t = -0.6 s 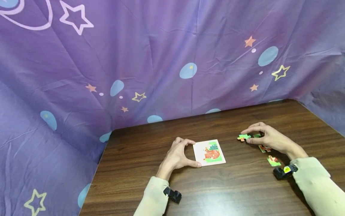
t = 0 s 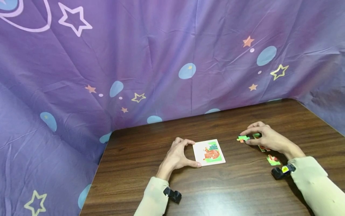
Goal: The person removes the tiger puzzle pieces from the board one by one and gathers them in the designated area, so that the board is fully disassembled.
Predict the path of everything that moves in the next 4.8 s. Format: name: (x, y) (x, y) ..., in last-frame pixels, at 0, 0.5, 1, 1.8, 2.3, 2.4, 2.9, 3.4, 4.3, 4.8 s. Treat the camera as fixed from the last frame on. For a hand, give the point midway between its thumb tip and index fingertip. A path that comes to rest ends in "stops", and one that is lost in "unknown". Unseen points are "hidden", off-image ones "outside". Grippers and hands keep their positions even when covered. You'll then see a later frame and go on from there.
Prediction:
right hand: (246, 138) (246, 138) (245, 137) (242, 116) (219, 123) (215, 127) (209, 141) (211, 148) stops

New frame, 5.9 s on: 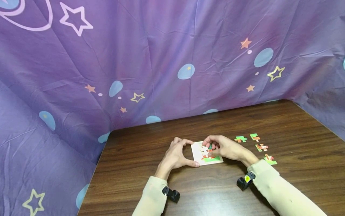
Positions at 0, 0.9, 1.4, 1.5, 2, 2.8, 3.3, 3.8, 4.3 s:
orange puzzle piece: (205, 151) (205, 150) (211, 139) (217, 136) (242, 132) (246, 146) stops
right hand: (209, 149) (209, 148) (215, 138) (221, 135) (245, 130) (249, 143) (250, 142) (250, 145) (249, 145)

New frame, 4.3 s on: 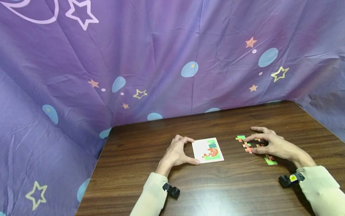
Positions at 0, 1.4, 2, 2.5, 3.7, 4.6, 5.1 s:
right hand: (250, 145) (254, 133) (232, 121) (212, 142) (210, 155) stops

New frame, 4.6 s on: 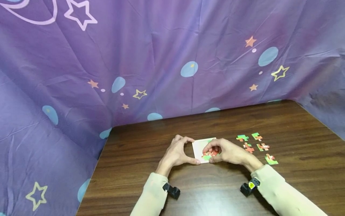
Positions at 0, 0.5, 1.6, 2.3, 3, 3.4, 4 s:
orange puzzle piece with green edge: (208, 156) (208, 155) (229, 136) (252, 147) (255, 159) stops
right hand: (211, 156) (211, 156) (231, 136) (254, 146) (255, 157) stops

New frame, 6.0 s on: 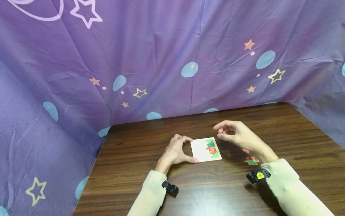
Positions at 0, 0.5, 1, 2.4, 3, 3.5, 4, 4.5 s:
green and teal corner puzzle piece: (210, 143) (210, 144) (210, 144) (210, 144) (209, 144) (208, 145) (207, 146) (212, 135)
right hand: (220, 132) (211, 144) (211, 146) (211, 143) (213, 144) (213, 145) (213, 145) (218, 135)

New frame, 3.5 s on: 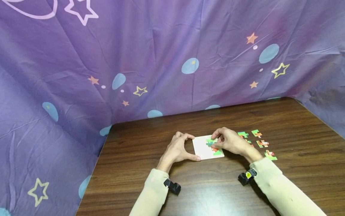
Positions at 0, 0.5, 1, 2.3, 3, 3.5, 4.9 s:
green and teal corner puzzle piece: (210, 142) (210, 143) (214, 132) (229, 137) (230, 138) stops
right hand: (215, 142) (215, 142) (220, 132) (233, 135) (233, 137) (233, 137) (225, 130)

